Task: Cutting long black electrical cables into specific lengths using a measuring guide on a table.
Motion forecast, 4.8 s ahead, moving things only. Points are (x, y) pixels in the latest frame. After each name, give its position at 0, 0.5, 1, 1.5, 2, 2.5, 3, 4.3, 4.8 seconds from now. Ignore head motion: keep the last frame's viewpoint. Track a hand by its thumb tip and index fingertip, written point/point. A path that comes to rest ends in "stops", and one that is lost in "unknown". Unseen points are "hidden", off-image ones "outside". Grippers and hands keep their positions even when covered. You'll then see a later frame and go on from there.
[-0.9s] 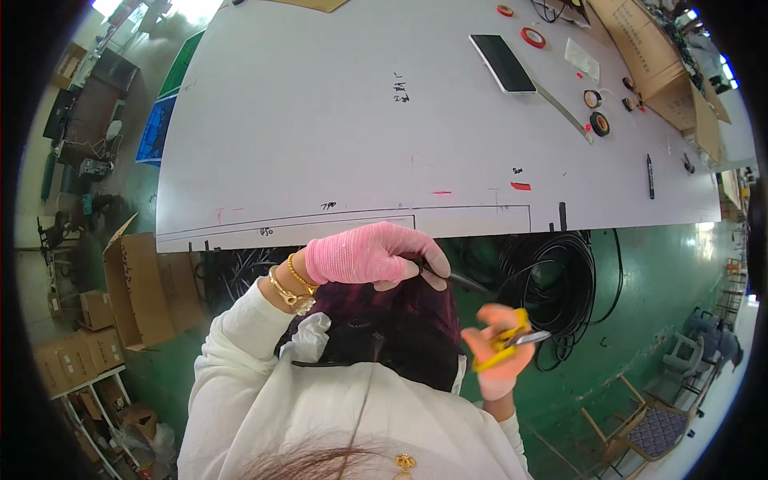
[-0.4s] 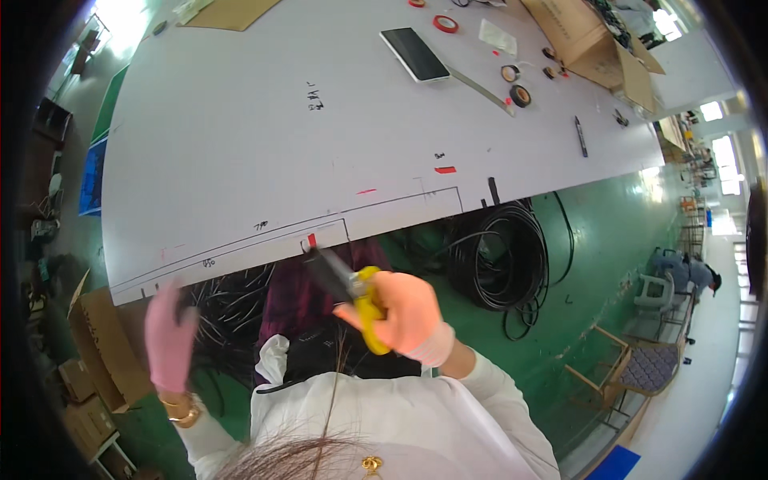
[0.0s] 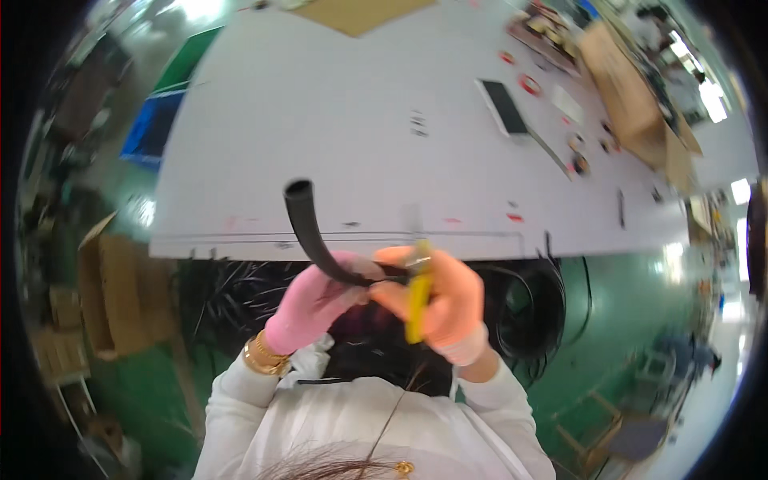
yellow-handled scissors: (418, 276) (394, 270) (370, 258) (370, 238) (351, 238) (364, 233) (357, 236) (449, 241) (447, 231)
long black cable: (330, 262) (229, 233) (250, 237) (271, 241) (243, 225) (244, 228) (240, 230) (286, 254) (308, 249)
left hand: (352, 292)/(363, 273) (180, 231)/(231, 242) (222, 218)/(205, 212) (245, 266)/(234, 245) (222, 218)/(209, 228) (204, 211)/(199, 229) (198, 210)/(194, 228) (185, 224)/(174, 238) (177, 224)/(166, 240)
right hand: (375, 295)/(386, 259) (376, 303)/(381, 290) (380, 266)/(382, 258) (349, 246)/(356, 233) (360, 245)/(348, 235) (362, 252)/(359, 233) (358, 251)/(356, 234) (432, 272)/(441, 259) (438, 250)/(465, 243)

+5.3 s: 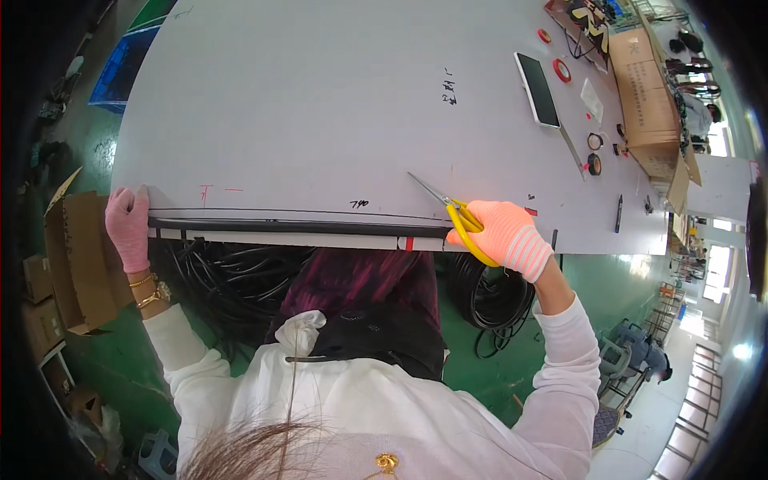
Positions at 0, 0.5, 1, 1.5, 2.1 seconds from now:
yellow-handled scissors: (456, 214) (449, 210) (437, 207) (477, 206) (435, 315)
long black cable: (306, 227) (311, 225) (343, 229) (344, 233) (461, 251)
left hand: (141, 189)/(128, 211) (137, 185)/(131, 199) (431, 239)/(429, 218) (419, 234)/(418, 220) (439, 261)/(432, 253)
right hand: (446, 232)/(477, 229) (448, 229)/(472, 225) (440, 219)/(459, 218) (477, 211)/(479, 212) (414, 338)/(417, 311)

